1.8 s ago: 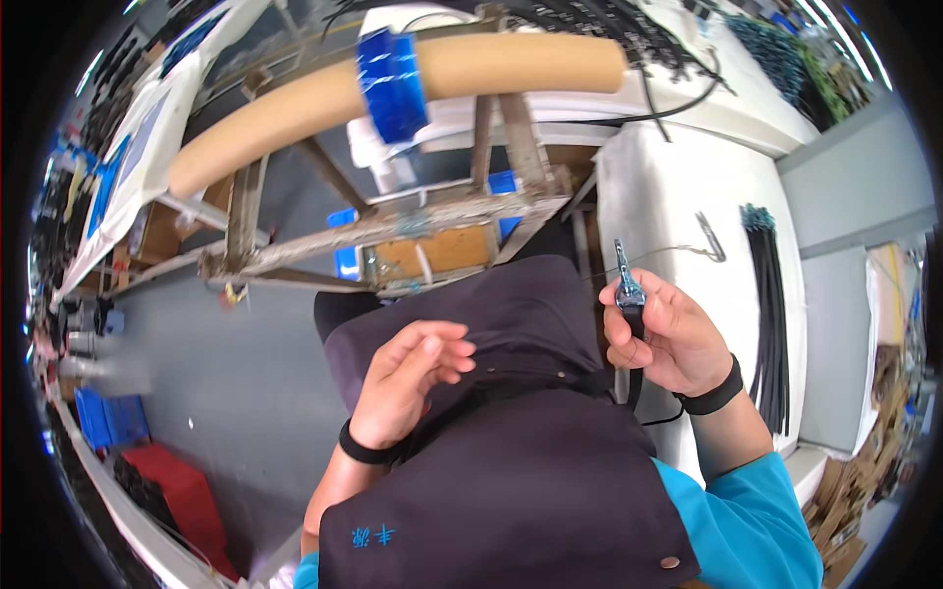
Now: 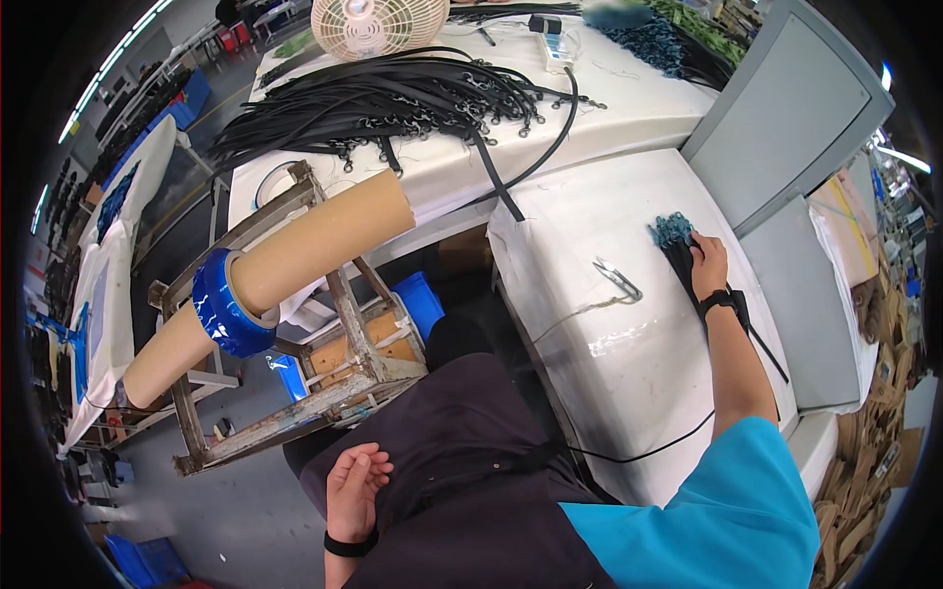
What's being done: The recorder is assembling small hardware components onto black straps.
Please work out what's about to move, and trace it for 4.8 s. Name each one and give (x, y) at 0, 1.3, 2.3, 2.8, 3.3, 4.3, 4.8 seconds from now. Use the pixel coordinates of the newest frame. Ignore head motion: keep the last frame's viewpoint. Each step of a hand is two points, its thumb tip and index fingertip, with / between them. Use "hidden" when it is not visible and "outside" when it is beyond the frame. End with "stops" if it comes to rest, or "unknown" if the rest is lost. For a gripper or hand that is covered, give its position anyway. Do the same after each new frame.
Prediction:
black strap with metal clasp: hidden (390, 114) outside (327, 516) (351, 535) (365, 492) (355, 463)
left hand: (362, 456)/(374, 448) (360, 462)/(369, 453) (339, 466)/(348, 456) (373, 557)/(310, 476) (349, 558)/(334, 531) (317, 488)/(310, 452) (334, 458)/(331, 443)
right hand: (696, 249)/(694, 235) (412, 118)/(394, 121) unknown

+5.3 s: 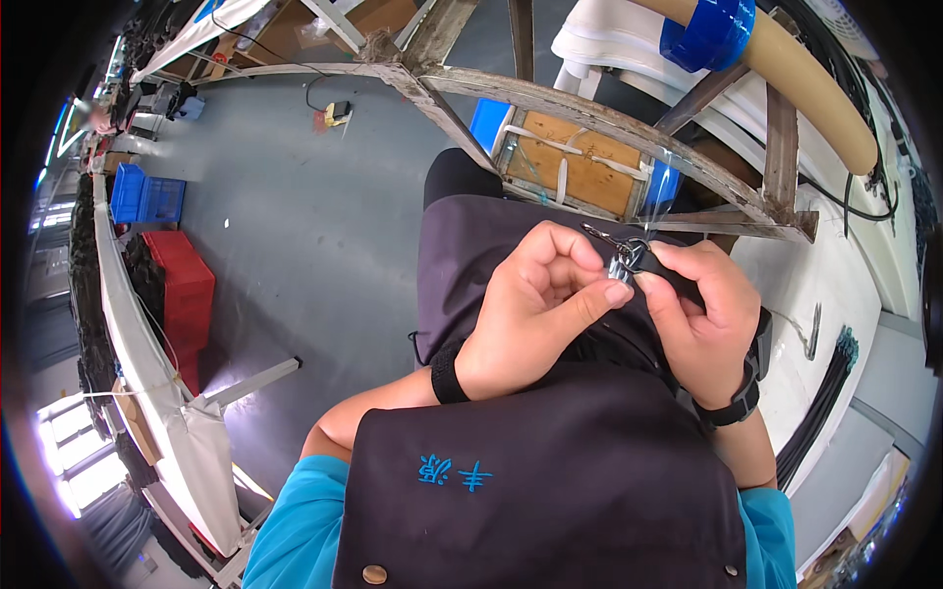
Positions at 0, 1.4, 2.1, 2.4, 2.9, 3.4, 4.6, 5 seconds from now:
black strap with metal clasp: (648, 261) (645, 268) (633, 289) (641, 293) (643, 275) (642, 273) (652, 263) (662, 274)
left hand: (609, 289)/(604, 260) (611, 300)/(605, 284) (615, 269)/(600, 250) (624, 256)/(616, 213) (625, 251)/(631, 249) (624, 258)/(623, 254) (639, 247)/(636, 236) (642, 240)/(643, 236)
right hand: (645, 277)/(660, 252) (639, 283)/(651, 257) (625, 301)/(640, 278) (636, 305)/(651, 281) (652, 285)/(659, 286) (631, 297)/(648, 251) (655, 266)/(660, 265) (647, 289)/(664, 252)

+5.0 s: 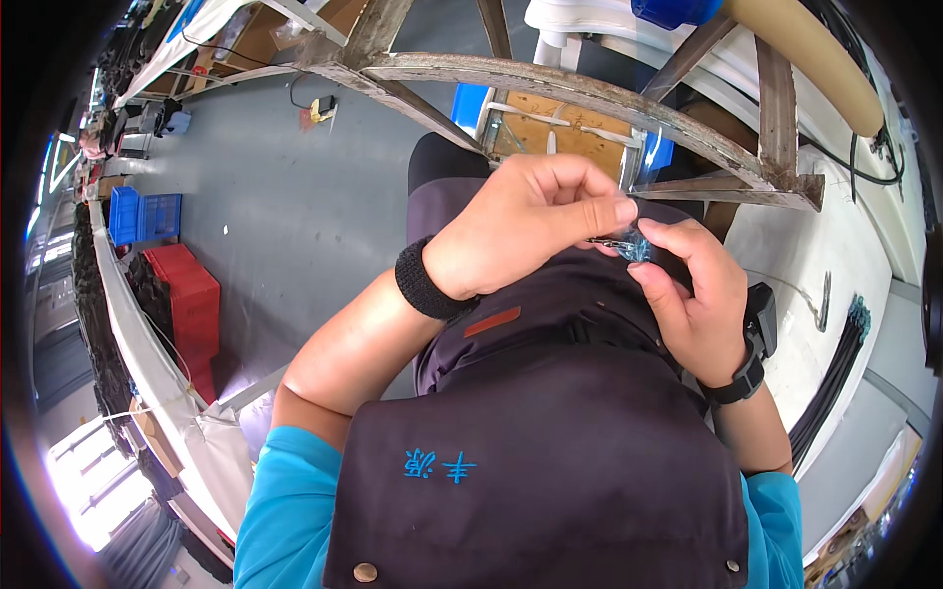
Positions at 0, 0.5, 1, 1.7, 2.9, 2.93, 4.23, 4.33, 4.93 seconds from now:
left hand: (622, 216)/(625, 212) (619, 215)/(626, 207) (613, 227)/(619, 209) (607, 218)/(613, 201) (611, 209)/(618, 225) (611, 209)/(617, 224) (616, 190)/(625, 198) (614, 200)/(620, 202) (604, 198)/(614, 199)
right hand: (634, 270)/(650, 228) (648, 253)/(659, 244) (657, 236)/(649, 239) (648, 268)/(667, 217) (646, 269)/(648, 273) (640, 274)/(641, 275) (651, 252)/(652, 259) (648, 247)/(653, 266) (634, 275)/(650, 229)

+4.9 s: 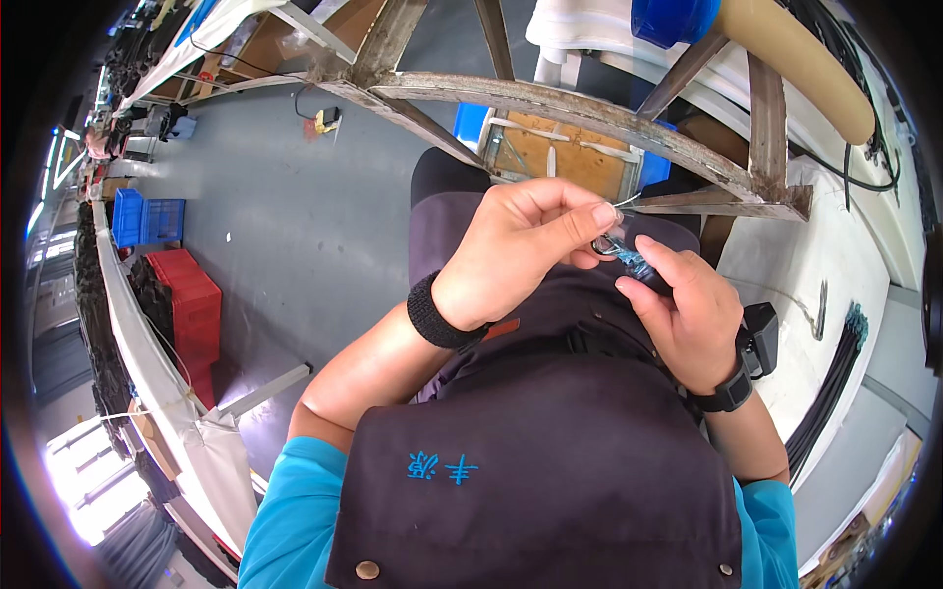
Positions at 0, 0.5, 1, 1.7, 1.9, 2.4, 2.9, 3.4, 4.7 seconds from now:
black strap with metal clasp: (644, 271) (638, 263) (607, 263) (636, 275) (628, 273) (629, 288) (620, 288) (654, 301) (851, 493)
metal thread snips: (821, 312) (821, 312) (821, 312) (785, 309) (670, 258) (627, 240) (823, 287) (822, 303) (822, 303)
left hand: (598, 213)/(608, 213) (606, 263)/(611, 232) (546, 234)/(548, 221) (568, 252)/(575, 235) (568, 252)/(571, 234) (576, 265)/(579, 246) (549, 254)/(554, 239) (610, 275)/(615, 258) (589, 275)/(603, 235)
right hand: (627, 286)/(642, 242) (649, 255)/(653, 272) (741, 273)/(744, 256) (798, 288)/(780, 285) (687, 259)/(670, 266) (645, 240)/(638, 265) (820, 289)/(823, 291) (651, 333)/(685, 276) unknown

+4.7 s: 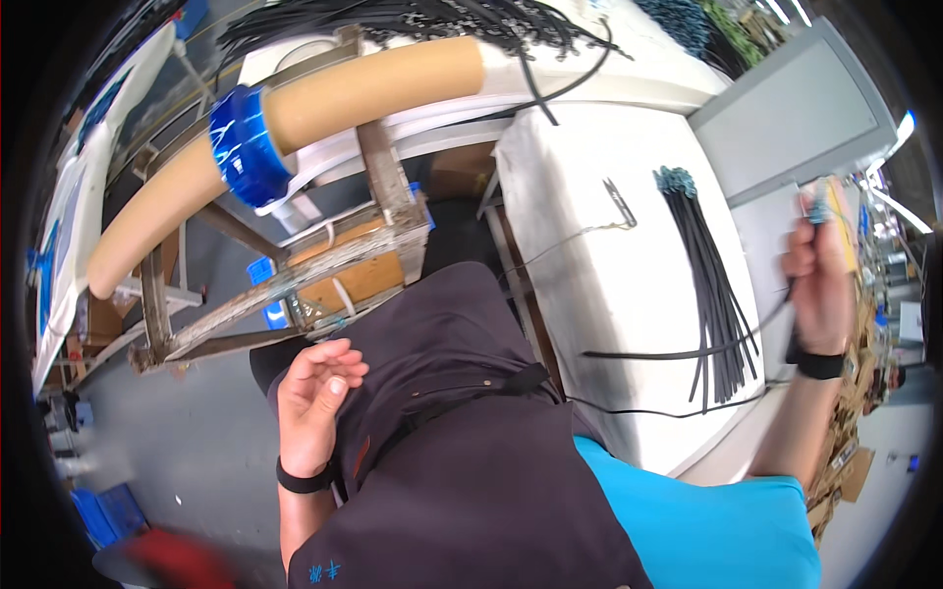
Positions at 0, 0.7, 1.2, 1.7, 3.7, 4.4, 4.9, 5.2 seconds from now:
black strap with metal clasp: (781, 306) (733, 249) (716, 250) (709, 230) hidden hidden hidden hidden
black strap with metal clasp: hidden hidden hidden hidden hidden (351, 412) (369, 403) (367, 388)
left hand: (345, 382)/(346, 345) (360, 362)/(360, 342) (383, 345)/(385, 331) (380, 341)/(382, 327) (380, 348)/(382, 329) (309, 406)/(327, 369) (349, 408)/(332, 391) (341, 395)/(325, 381)
right hand: (828, 223)/(802, 194) (719, 213)/(722, 208) (699, 204)/(703, 197) (697, 206)/(702, 201) unknown

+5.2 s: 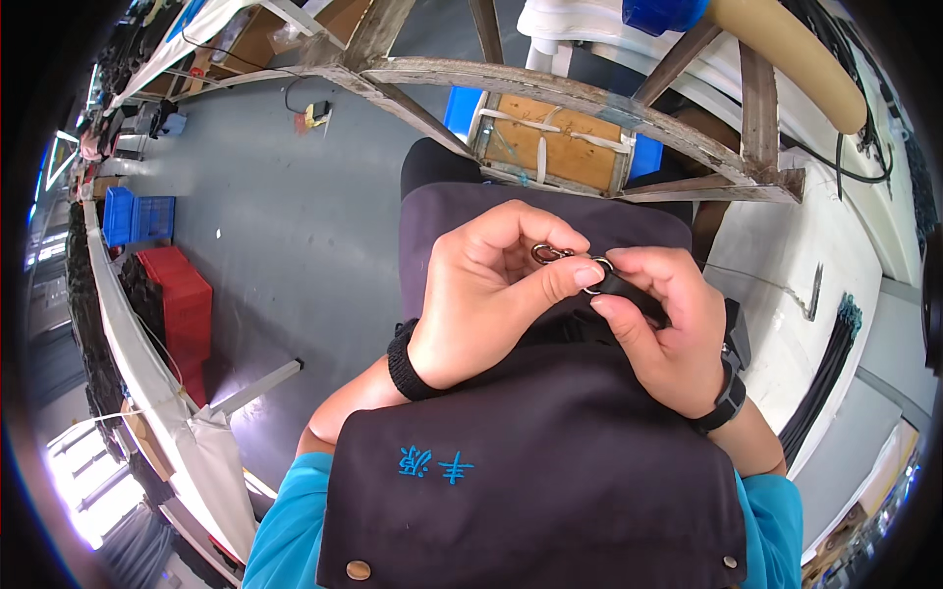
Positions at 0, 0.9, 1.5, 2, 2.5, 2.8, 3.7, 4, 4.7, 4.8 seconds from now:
black strap with metal clasp: (619, 287) (671, 274) (662, 269) (661, 259) (665, 257) (645, 211) (634, 203) stops
left hand: (587, 272)/(577, 243) (603, 137)/(591, 82) (610, 138)/(622, 93) (609, 147)/(612, 124) (601, 201)/(602, 193) (604, 238)/(607, 224) (575, 207)/(574, 173) (592, 222)/(586, 192) (561, 228)/(576, 200) (567, 221)/(587, 204)
right hand: (598, 302)/(618, 261) (660, 293)/(672, 262) (652, 284)/(663, 254) (652, 275)/(660, 248) (653, 271)/(662, 242) (640, 235)/(651, 194) (630, 221)/(641, 192) stops

